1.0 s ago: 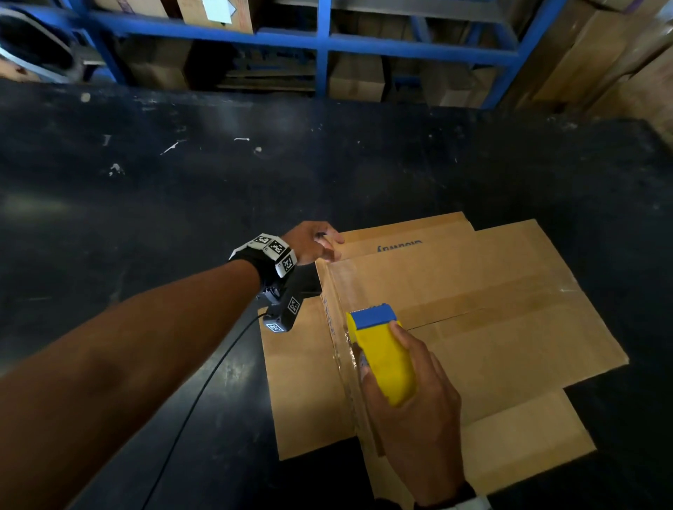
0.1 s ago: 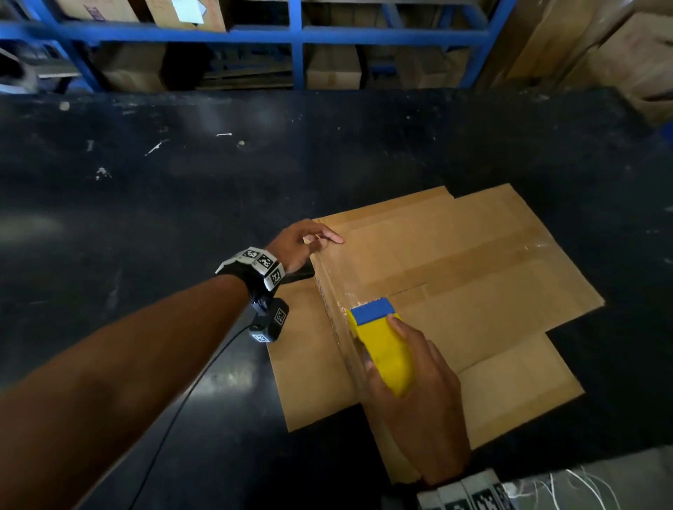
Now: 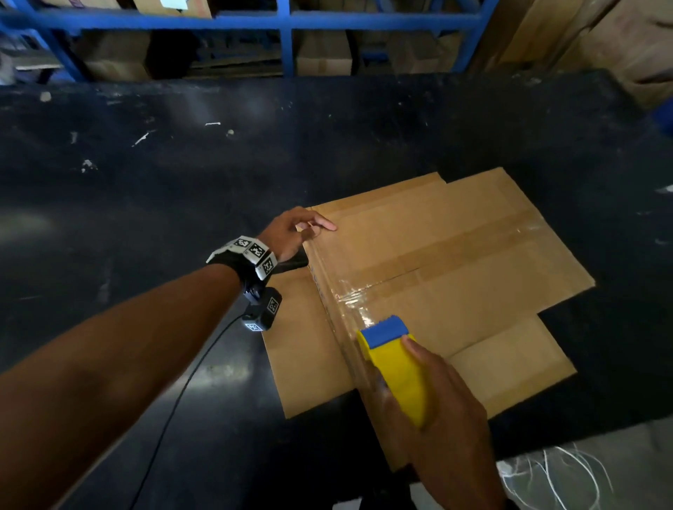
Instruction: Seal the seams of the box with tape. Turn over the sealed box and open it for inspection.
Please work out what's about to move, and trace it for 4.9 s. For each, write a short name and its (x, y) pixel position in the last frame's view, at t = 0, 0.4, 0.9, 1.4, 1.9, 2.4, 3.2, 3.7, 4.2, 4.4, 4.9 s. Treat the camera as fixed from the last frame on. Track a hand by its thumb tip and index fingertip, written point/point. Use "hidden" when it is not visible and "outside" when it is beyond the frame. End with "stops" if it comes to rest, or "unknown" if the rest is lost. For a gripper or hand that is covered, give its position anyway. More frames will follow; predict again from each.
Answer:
brown cardboard box: (436, 276) (432, 286) (437, 288) (433, 284) (415, 275) (439, 284) (453, 281) (419, 275) (394, 258) (394, 260) (395, 236)
yellow and blue tape dispenser: (395, 366) (431, 463) (404, 437) (407, 439) (444, 410) (553, 375) (580, 352) stops
left hand: (319, 230)/(336, 229) (319, 230)/(333, 229) (320, 226)/(332, 225) (386, 392)/(397, 366) (325, 371)/(336, 327) (527, 349)/(526, 306) (515, 308)/(510, 265) (336, 235)/(297, 208) (337, 201)/(296, 181) (338, 206)/(305, 194) (323, 154)/(278, 140)
right hand: (382, 403)/(403, 345) (414, 509)/(443, 446) (401, 476)/(419, 420) (408, 467)/(410, 426) (448, 428)/(458, 385) (572, 389)/(578, 374) (588, 321)/(606, 305) (499, 215)/(512, 181) (448, 201)/(461, 166) (444, 199)/(451, 176) (459, 157)/(473, 133)

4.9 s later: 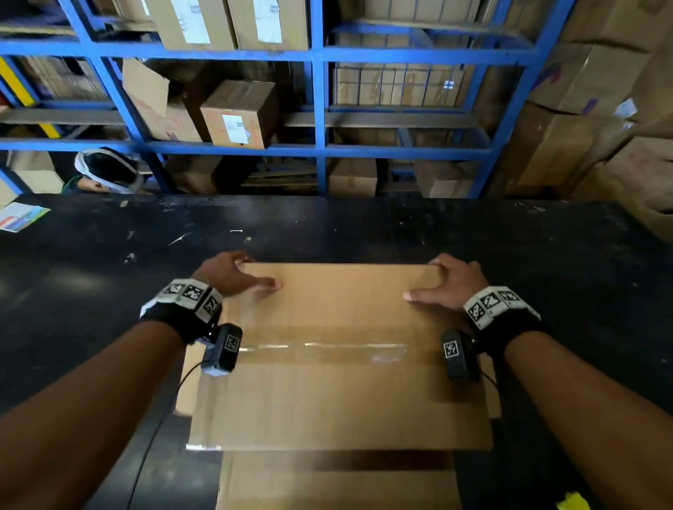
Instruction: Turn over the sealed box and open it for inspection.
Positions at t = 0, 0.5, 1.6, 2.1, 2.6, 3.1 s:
brown cardboard box: (342, 363) (318, 275) (307, 417) (307, 397) (317, 278) (309, 321)
left hand: (281, 282)/(255, 264) (221, 282)/(189, 241) (197, 464)/(175, 389) (201, 409)/(184, 324) (219, 306)/(182, 249) (203, 429)/(190, 374)
right hand: (404, 296)/(428, 271) (413, 267)/(449, 241) (424, 456)/(453, 388) (409, 406)/(430, 318) (406, 316)/(452, 256) (400, 420)/(425, 366)

